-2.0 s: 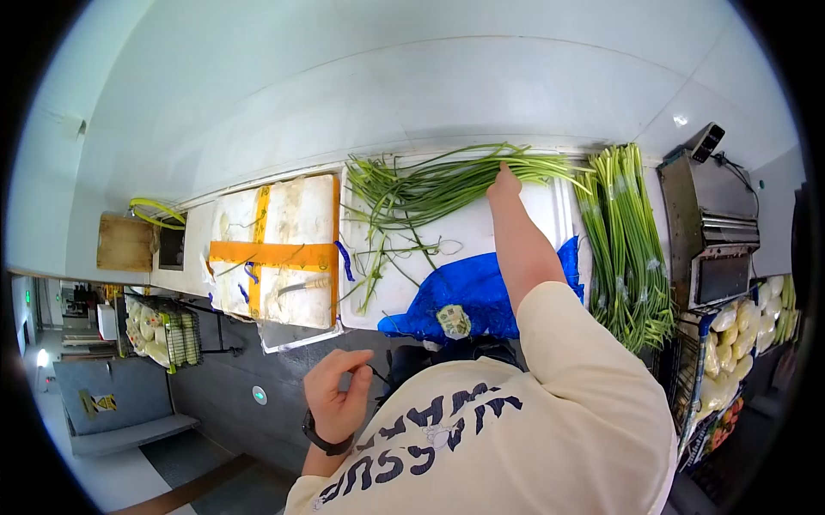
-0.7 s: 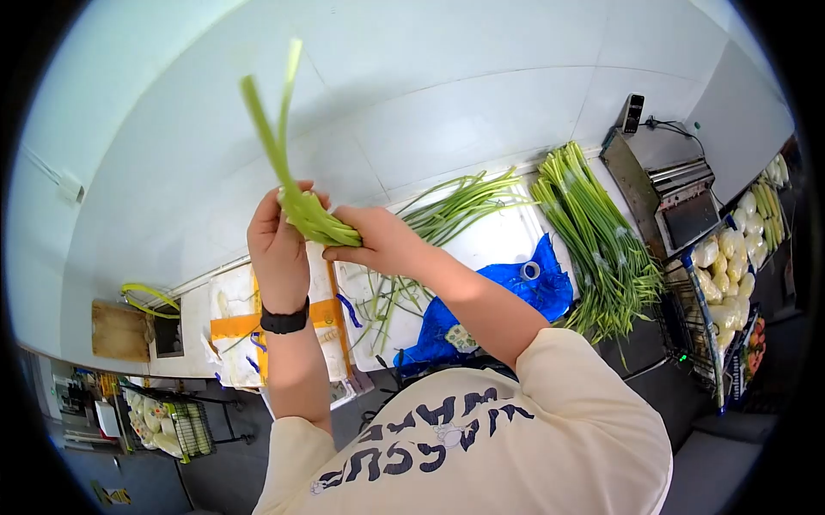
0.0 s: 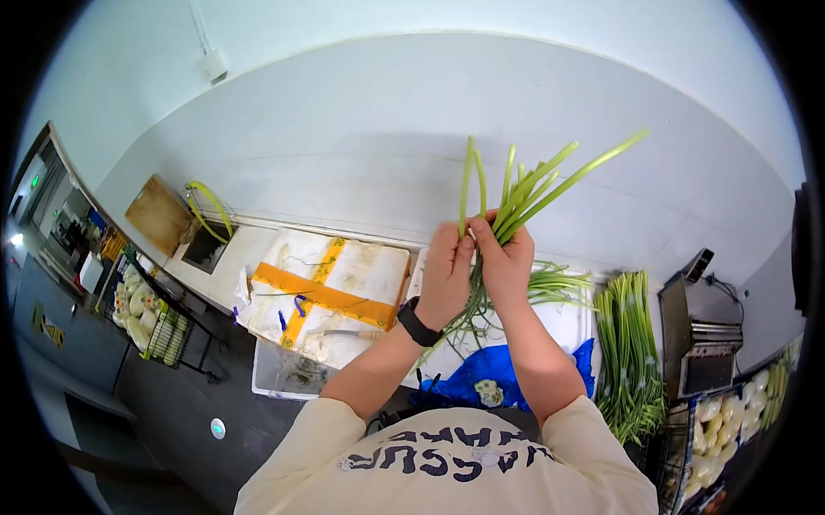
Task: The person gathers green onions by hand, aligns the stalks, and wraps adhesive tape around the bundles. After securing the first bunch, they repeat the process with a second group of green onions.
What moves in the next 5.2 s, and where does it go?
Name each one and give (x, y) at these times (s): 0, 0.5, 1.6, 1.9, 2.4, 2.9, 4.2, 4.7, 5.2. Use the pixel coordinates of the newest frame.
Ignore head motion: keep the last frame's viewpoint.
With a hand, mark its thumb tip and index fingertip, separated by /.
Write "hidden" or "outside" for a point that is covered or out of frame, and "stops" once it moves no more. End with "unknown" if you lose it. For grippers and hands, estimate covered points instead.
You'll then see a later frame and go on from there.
bunch of green onions: (496, 238) (462, 244) (429, 251) (429, 257) (430, 254) (443, 237) (414, 253) (409, 262) (397, 251)
left hand: (467, 240)/(476, 228) (441, 226)/(449, 213) (398, 212)/(415, 211) (380, 216)/(401, 219) (404, 220)/(412, 224) (422, 248)/(420, 245) (359, 210)/(359, 207) (354, 216)/(371, 225) (388, 223)/(388, 221)
right hand: (477, 218)/(478, 221) (445, 228)/(445, 226) (425, 248)/(418, 227) (422, 258)/(417, 238) (419, 249)/(417, 241) (420, 217)/(422, 196) (419, 240)/(420, 240) (407, 247)/(407, 244) (402, 253)/(407, 236)

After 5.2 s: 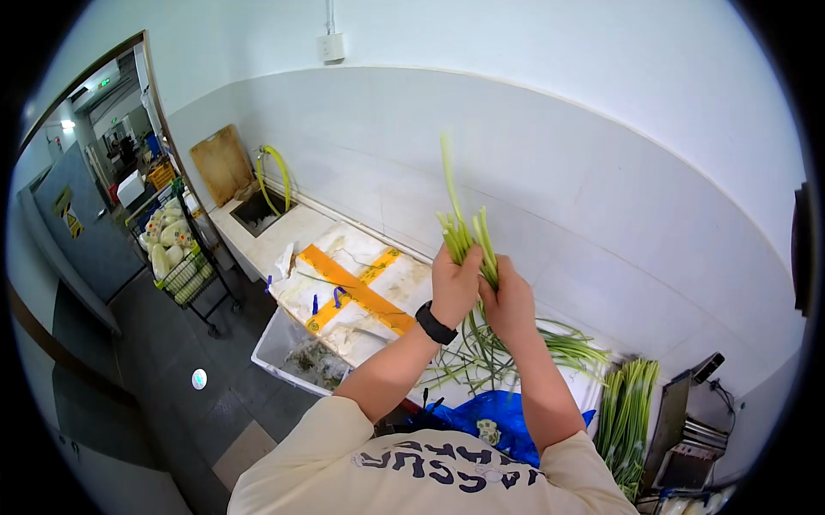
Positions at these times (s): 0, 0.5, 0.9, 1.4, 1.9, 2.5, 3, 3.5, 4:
bunch of green onions: (477, 273) (476, 277) (472, 293) (470, 288) (496, 287) (490, 293) (487, 292) (526, 289) (567, 297)
left hand: (478, 247)/(477, 245) (453, 222)/(462, 230) (441, 212)/(453, 232) (456, 210)/(458, 229) (515, 253)/(511, 240) (509, 260)/(500, 256) (492, 244)/(488, 251) (440, 223)/(396, 206) (550, 322)/(544, 322)
right hand: (481, 275)/(489, 262) (484, 292)/(489, 289) (485, 302)/(491, 297) (489, 306)/(489, 304) (506, 266)/(501, 257) (499, 275)/(501, 276) (482, 307)/(493, 271) (531, 299)/(536, 291) (535, 381)/(552, 353)

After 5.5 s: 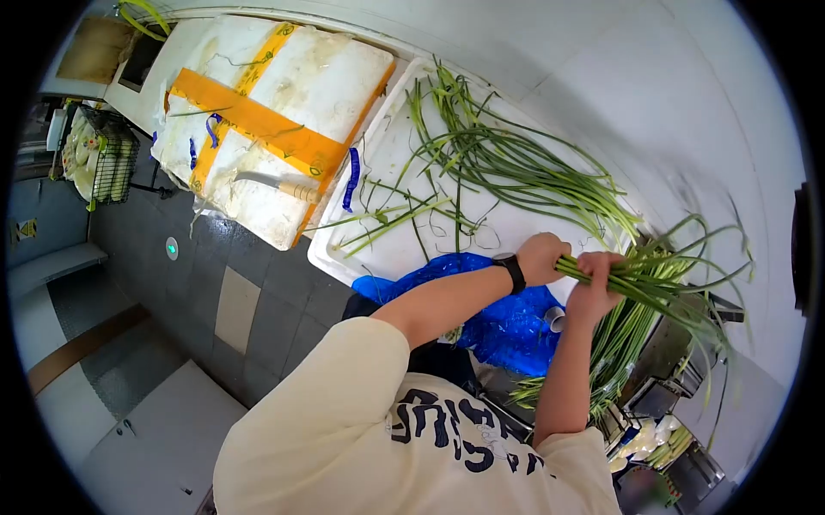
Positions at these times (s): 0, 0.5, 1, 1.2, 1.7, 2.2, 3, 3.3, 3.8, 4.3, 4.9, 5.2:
bunch of green onions: (625, 281) (618, 290) (618, 290) (611, 255) (656, 385) hidden (157, 451) (206, 452) (218, 467) outside outside (255, 478)
left hand: (569, 268)/(561, 261) (567, 274)/(563, 264) (557, 274)/(559, 262) (556, 270)/(561, 255) (483, 393)/(494, 319) unknown
right hand: (598, 254)/(605, 258) (590, 259)/(597, 263) (590, 265)/(592, 266) (595, 245)/(592, 248) (746, 368)/(714, 406) outside unknown

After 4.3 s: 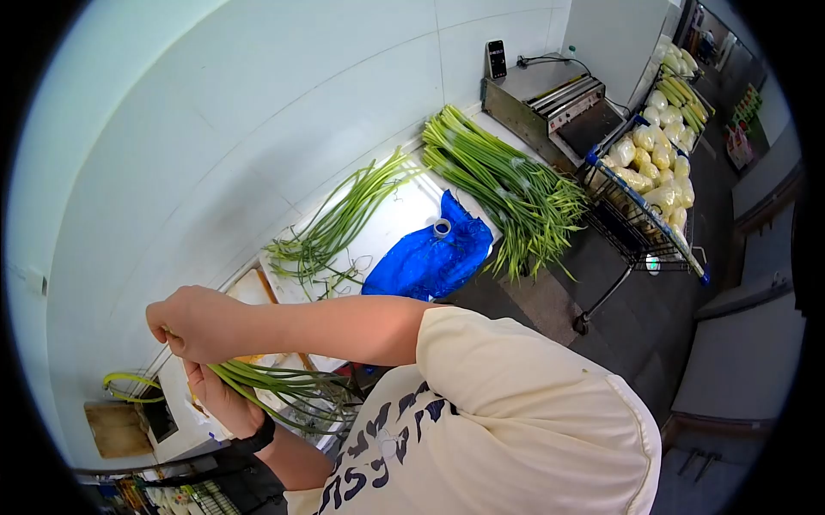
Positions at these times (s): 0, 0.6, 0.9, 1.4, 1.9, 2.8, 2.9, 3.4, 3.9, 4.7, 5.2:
bunch of green onions: (247, 375) (247, 385) (267, 382) (262, 384) (263, 381) (210, 388) (222, 377) (221, 375) (202, 392) (213, 398) (214, 415)
left hand: (199, 354)/(193, 337) (202, 367)/(188, 346) (232, 350)/(218, 336) (224, 351)/(197, 335) (226, 347)/(207, 334) (228, 364)/(202, 354) (230, 365)/(203, 354) (227, 365)/(198, 353) (218, 374)/(191, 357) (214, 373)/(199, 372) (227, 390)/(190, 368)
right hand: (179, 343)/(173, 338) (177, 354)/(171, 344) (169, 348)/(164, 332) (167, 351)/(174, 336) (163, 359)/(169, 349) (179, 371)/(141, 365) (177, 376)/(138, 370) (177, 392)/(131, 371) (193, 401)/(146, 371) (197, 384)/(192, 377) (195, 408)/(155, 394)

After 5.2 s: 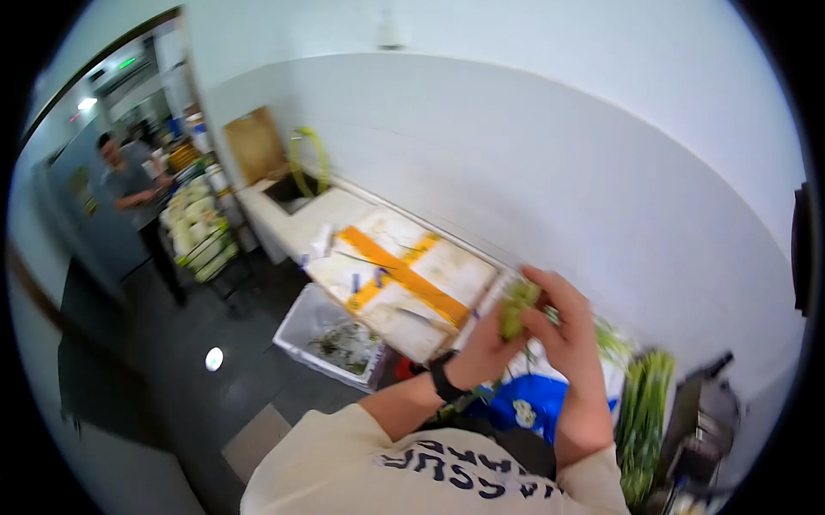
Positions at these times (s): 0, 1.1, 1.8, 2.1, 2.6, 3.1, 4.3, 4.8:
bunch of green onions: (508, 328) (501, 342) (505, 309) (510, 300) (491, 312) (490, 311) (507, 297) (506, 379)
left hand: (527, 332)/(530, 292) (525, 348)/(526, 322) (512, 304)/(505, 295) (516, 306)/(510, 291) (511, 304)/(507, 308) (508, 307)/(512, 298) (525, 312)/(523, 294) (534, 328)/(537, 320)
right hand: (525, 316)/(525, 273) (499, 305)/(500, 300) (491, 283)/(502, 258) (498, 278)/(506, 258) (512, 268)/(506, 246) (510, 290)/(515, 270) (498, 289)/(507, 256) (493, 320)/(487, 285)

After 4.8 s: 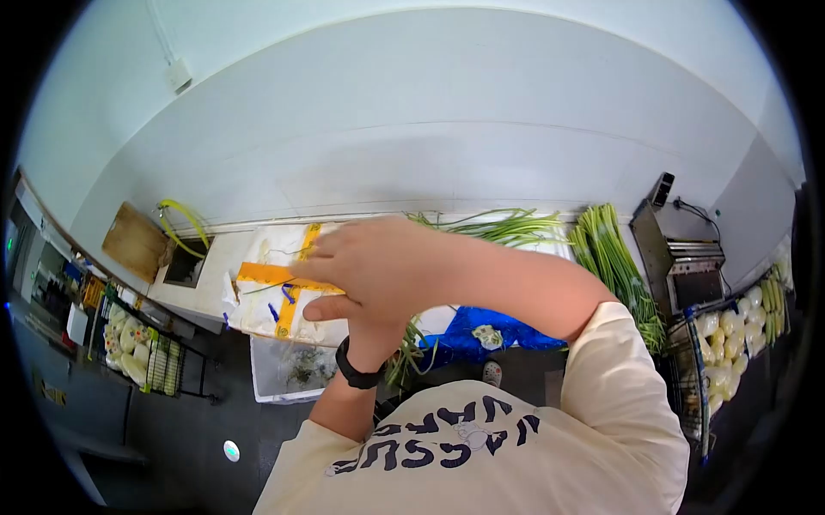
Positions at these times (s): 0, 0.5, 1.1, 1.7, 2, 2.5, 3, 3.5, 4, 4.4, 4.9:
bunch of green onions: (405, 345) (400, 362) (400, 344) (390, 288) (388, 294) (395, 300) (390, 290) (401, 280) (451, 254) (515, 241) (542, 237)
left hand: (403, 279)/(402, 270) (434, 295)/(428, 291) (433, 281)/(424, 288) (432, 280)/(415, 283) (423, 270)/(413, 272) (390, 246)/(409, 268) (356, 219)/(381, 244) (389, 216)/(382, 240) (477, 224)/(476, 237) (521, 239)/(505, 213) (542, 247)/(539, 249)
right hand: (325, 312)/(311, 276) (339, 326)/(312, 294) (358, 291)/(312, 282) (386, 240)/(393, 237) (392, 249)/(405, 237) (394, 239)/(392, 232) (388, 255)/(386, 199) (386, 307)/(389, 302) (452, 297)/(445, 278) (508, 226)/(505, 190) (544, 191)/(539, 178)

